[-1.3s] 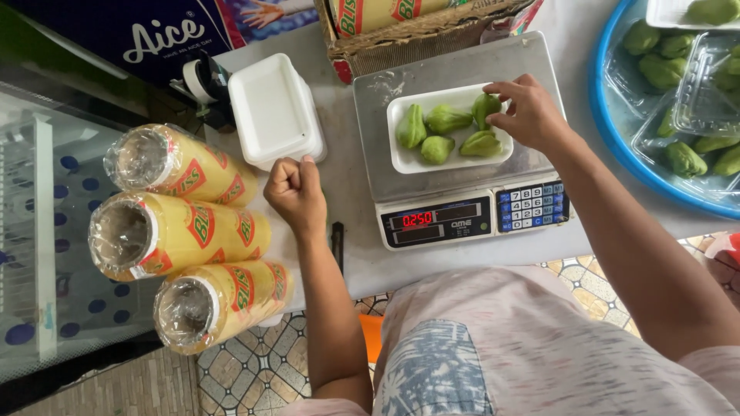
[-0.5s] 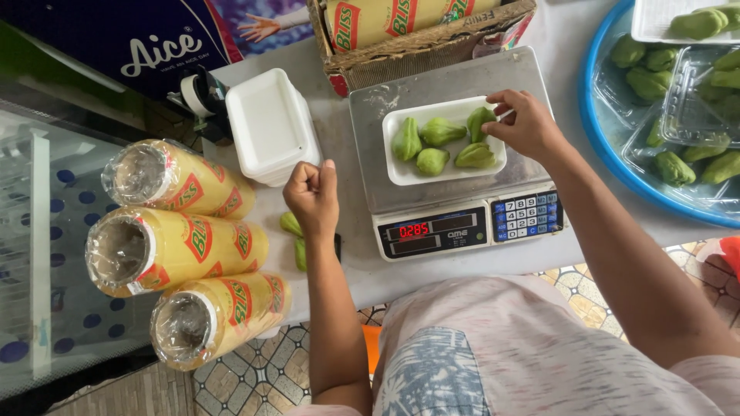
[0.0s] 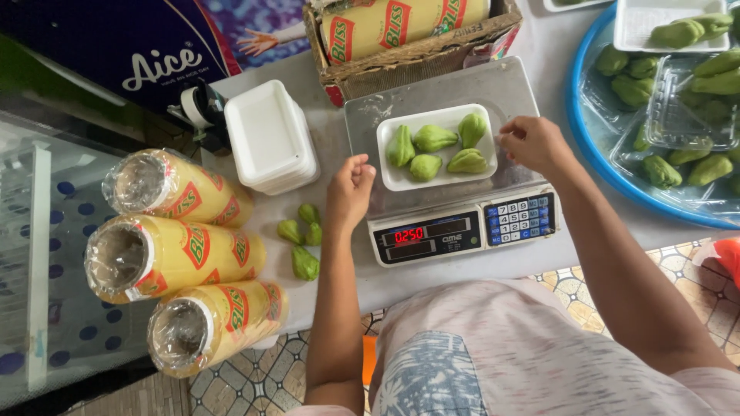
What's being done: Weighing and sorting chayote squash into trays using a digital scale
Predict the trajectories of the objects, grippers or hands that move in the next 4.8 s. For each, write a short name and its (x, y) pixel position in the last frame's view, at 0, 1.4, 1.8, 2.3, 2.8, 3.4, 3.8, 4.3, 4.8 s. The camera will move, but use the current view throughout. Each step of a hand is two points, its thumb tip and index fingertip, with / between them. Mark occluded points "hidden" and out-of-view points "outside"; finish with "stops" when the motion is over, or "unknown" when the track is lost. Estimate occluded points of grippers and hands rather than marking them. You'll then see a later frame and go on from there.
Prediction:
white foam tray of five chayotes: (436, 147) (581, 4) outside outside outside outside stops
left hand: (371, 170)/(366, 161) (528, 42)/(518, 36) outside (545, 1)/outside outside/(539, 0) outside outside/(739, 95) (689, 168)/(673, 178) (438, 156)/(432, 164)
right hand: (504, 139)/(503, 133) (661, 0)/outside outside outside outside outside outside (700, 132)/(692, 127) (598, 174)/(577, 170)

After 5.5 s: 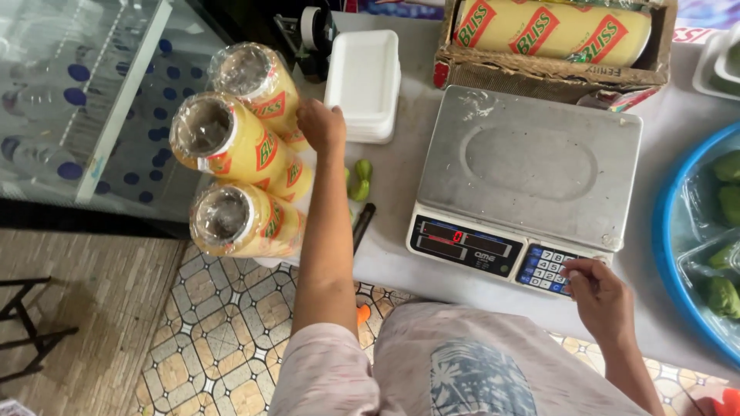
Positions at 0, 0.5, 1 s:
white foam tray: (362, 74) (360, 77) (427, 98)
left hand: (330, 106)/(321, 108) (336, 110)/(321, 109) (362, 87)/(364, 82)
right hand: (576, 275)/(565, 268) (564, 267)/(552, 261) (578, 267)/(567, 260)

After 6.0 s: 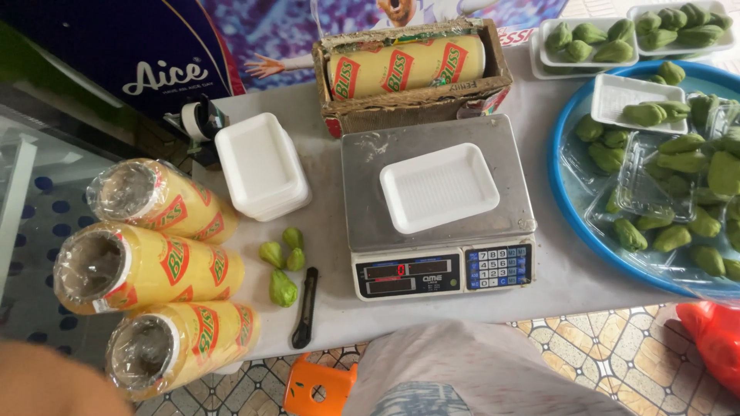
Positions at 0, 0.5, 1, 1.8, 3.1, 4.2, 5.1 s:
pale green smooth chayote: hidden hidden hidden (728, 178) (630, 218) (545, 211) (404, 187)
dark green ridged chayote: hidden hidden hidden hidden (739, 183) (603, 191) (475, 185)

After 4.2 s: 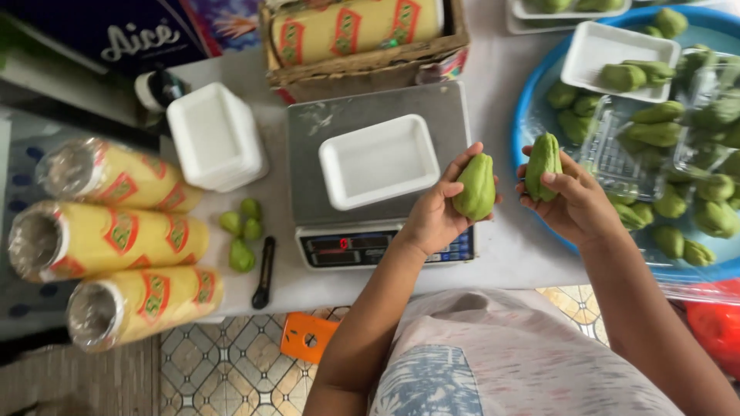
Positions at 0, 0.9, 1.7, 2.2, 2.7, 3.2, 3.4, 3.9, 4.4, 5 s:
pale green smooth chayote: (475, 187) (359, 155) (363, 152) (360, 152) (357, 151) (358, 151) (359, 151) (359, 151) (359, 150) (349, 152)
dark green ridged chayote: (542, 166) (421, 155) (394, 142) (395, 141) (394, 141) (402, 131) (399, 137) (406, 136) (399, 135) (394, 134)
left hand: (465, 184)/(479, 148) (350, 178)/(357, 145) (351, 172)/(361, 140) (350, 172)/(356, 134) (354, 175)/(345, 127) (357, 172)/(350, 128) (361, 172)/(353, 127) (355, 172)/(352, 134) (356, 170)/(351, 134) (359, 153)/(343, 123)
right hand: (544, 174)/(526, 150) (424, 175)/(420, 138) (407, 155)/(391, 126) (413, 157)/(398, 112) (411, 160)/(396, 115) (412, 123)/(402, 124) (412, 122)/(396, 135) (410, 152)/(415, 125) (411, 145)/(400, 114) (400, 154)/(401, 113)

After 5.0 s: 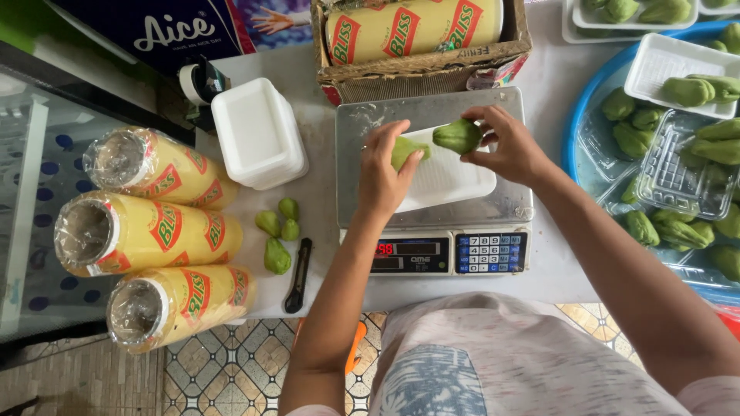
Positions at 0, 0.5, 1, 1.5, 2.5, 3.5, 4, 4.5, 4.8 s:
dark green ridged chayote: (458, 136) (466, 165) (491, 142) (452, 149) (445, 164) stops
left hand: (421, 154)/(408, 123) (469, 171)/(466, 150) (449, 144)/(446, 155) (502, 295)/(507, 290) (524, 308)/(536, 289) (650, 284)/(657, 280) (678, 282)/(683, 276) (689, 273)/(689, 267) (725, 247)/(728, 240)
right hand: (460, 158)/(464, 115) (461, 198)/(467, 142) (480, 174)/(496, 142) (439, 171)/(469, 154) (530, 173)/(544, 174) outside outside outside outside

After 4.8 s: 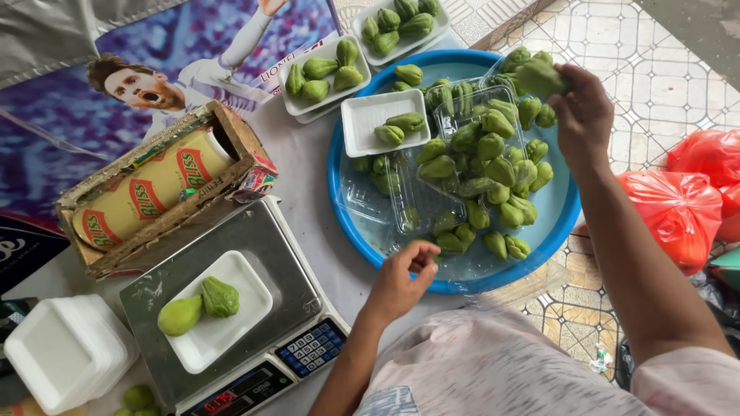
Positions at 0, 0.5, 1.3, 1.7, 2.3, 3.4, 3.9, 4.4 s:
large green chayote: (541, 79) (451, 183) (440, 189) (428, 184) (444, 203) (417, 230) (417, 245) (412, 261)
dark green long chayote: (515, 82) (515, 82) (515, 82) (515, 82) (515, 82) (513, 76) (527, 98) (505, 111)
light green chayote: hidden (501, 109) (501, 109) (501, 109) (501, 109) (501, 109) (501, 109) (485, 112)
left hand: (435, 265)/(439, 255) (438, 202)/(426, 166) (449, 219)/(416, 186) (440, 213)/(404, 184) (456, 229)/(424, 200) (421, 221)/(410, 211) (411, 215)/(418, 220) (406, 224)/(416, 217)
right hand: (552, 99)/(562, 71) (478, 201)/(467, 157) (474, 159)/(434, 156) (440, 186)/(430, 139) (462, 145)/(440, 166) (498, 95)/(503, 73) (525, 61)/(515, 76) (480, 127)/(493, 112)

